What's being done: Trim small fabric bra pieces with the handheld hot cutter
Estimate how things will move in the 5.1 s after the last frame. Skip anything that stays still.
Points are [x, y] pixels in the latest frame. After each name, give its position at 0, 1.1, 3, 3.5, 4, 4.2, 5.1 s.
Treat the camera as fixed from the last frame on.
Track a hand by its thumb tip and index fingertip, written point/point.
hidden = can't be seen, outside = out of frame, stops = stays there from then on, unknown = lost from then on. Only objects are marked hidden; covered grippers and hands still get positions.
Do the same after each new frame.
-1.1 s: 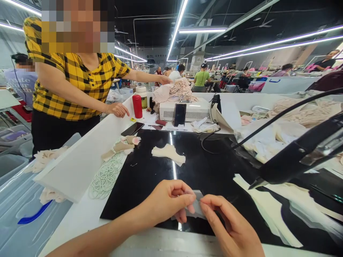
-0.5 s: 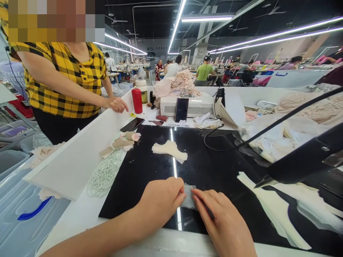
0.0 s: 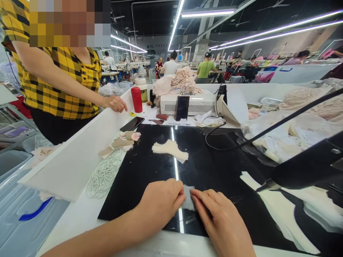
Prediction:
sheer white fabric piece: [188, 198] [191, 194] [196, 202] stops
black handheld hot cutter: [310, 161] [310, 161] hidden [257, 146] [251, 147] [250, 148] [244, 146]
left hand: [181, 194]/[178, 199] [188, 206]/[190, 204] [183, 205]/[190, 204] [187, 206]/[191, 202] stops

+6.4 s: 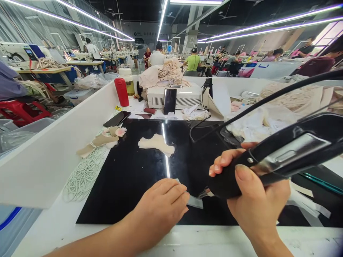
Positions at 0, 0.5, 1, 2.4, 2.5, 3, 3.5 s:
sheer white fabric piece: [185, 193] [184, 195] [184, 197] [165, 187] [167, 189] [167, 201] [166, 202]
black handheld hot cutter: [279, 156] [292, 165] [289, 166] [206, 157] [208, 159] [202, 163] [200, 163]
left hand: [188, 204]/[189, 196] [190, 207]/[194, 203] [192, 217]/[195, 206] [145, 202]/[148, 189] [150, 202]/[151, 195] [144, 196]/[154, 192] [144, 194]/[154, 193]
right hand: [231, 161]/[242, 149] [241, 170]/[252, 156] [237, 170]/[251, 157] [175, 163]/[190, 150] [175, 163]/[190, 149] [168, 167]/[183, 151] [167, 169]/[181, 153]

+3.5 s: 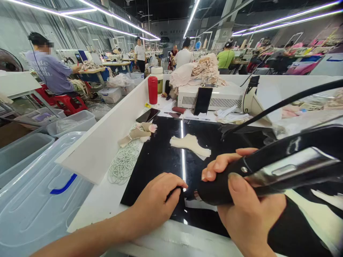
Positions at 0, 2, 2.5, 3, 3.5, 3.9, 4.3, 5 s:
sheer white fabric piece: [201, 203] [198, 192] [211, 198] [212, 200] [212, 202] [213, 203] [209, 200] [209, 195]
black handheld hot cutter: [276, 170] [322, 178] outside [318, 163] [303, 166] [306, 175] [302, 186] outside
left hand: [176, 190]/[187, 191] [188, 189]/[201, 181] [194, 209]/[217, 190] [201, 225]/[218, 189] [202, 232]/[218, 186] [202, 233]/[219, 188] [202, 233]/[219, 185] [195, 214]/[200, 204]
right hand: [227, 169]/[239, 155] [267, 177]/[291, 180] [275, 170]/[294, 160] [258, 156]/[280, 150] [249, 156]/[272, 150] [253, 165]/[272, 156] [260, 178]/[272, 163] [293, 171]/[322, 161]

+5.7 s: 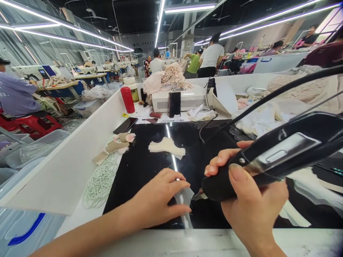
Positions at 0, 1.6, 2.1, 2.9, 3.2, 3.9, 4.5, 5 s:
sheer white fabric piece: [185, 198] hidden [180, 190] [182, 190] [183, 192] [183, 192] [183, 192] [180, 190]
black handheld hot cutter: [271, 157] hidden [254, 167] [259, 158] [249, 155] [254, 160] [264, 176] [243, 173]

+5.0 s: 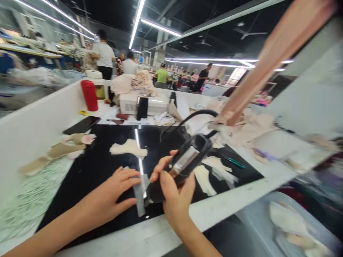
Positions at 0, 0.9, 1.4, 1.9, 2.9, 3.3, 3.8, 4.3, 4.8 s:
sheer white fabric piece: [140, 190] [149, 189] [149, 189] [147, 192] [149, 193] [149, 196] [150, 194] [152, 193] [148, 195]
black handheld hot cutter: [181, 166] [208, 150] [196, 152] [199, 152] [203, 168] [215, 155] [211, 153] [219, 150] [216, 148]
left hand: [136, 200]/[145, 185] [141, 199]/[147, 198] [140, 203]/[148, 195] [141, 201]/[148, 196] [142, 227]/[155, 199] [147, 219]/[153, 200] [148, 222]/[156, 202] [148, 221]/[157, 202] [139, 191]/[144, 182]
right hand: [160, 169]/[174, 156] [183, 149]/[194, 144] [166, 157]/[177, 149] [168, 156]/[179, 148] [164, 177]/[173, 163] [183, 155]/[197, 146] [177, 156]/[190, 148] [185, 150]/[198, 144] [186, 149]/[198, 144]

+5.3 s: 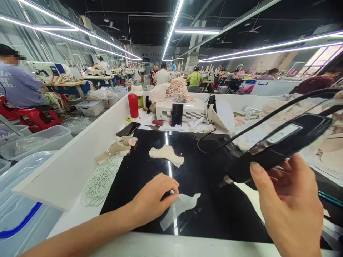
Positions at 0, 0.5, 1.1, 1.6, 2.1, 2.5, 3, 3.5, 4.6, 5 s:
sheer white fabric piece: [180, 206] [174, 196] [169, 162] [167, 153] [167, 153] [174, 157] [166, 152] stops
black handheld hot cutter: [279, 146] [294, 151] stops
thin whitish fabric piece: [288, 193] [288, 193] [288, 193] [288, 193] [288, 193] [288, 193] [288, 193] [288, 193] [279, 191] [290, 186]
left hand: [175, 195]/[176, 200] [174, 190]/[177, 181] [169, 162]/[172, 153] [166, 148]/[168, 140] [165, 148]/[167, 142] [174, 155]/[178, 151] [230, 215]/[239, 217] [254, 229]/[256, 219] [260, 234]/[255, 215] [257, 231]/[256, 210]
right hand: [250, 163]/[270, 153] [190, 192]/[184, 183] [174, 166]/[176, 174] [172, 153]/[174, 156] [177, 158]/[173, 158] [240, 207]/[232, 208] [272, 217]/[260, 219] [273, 214]/[265, 224] [282, 163]/[275, 164] [301, 162]/[289, 166]

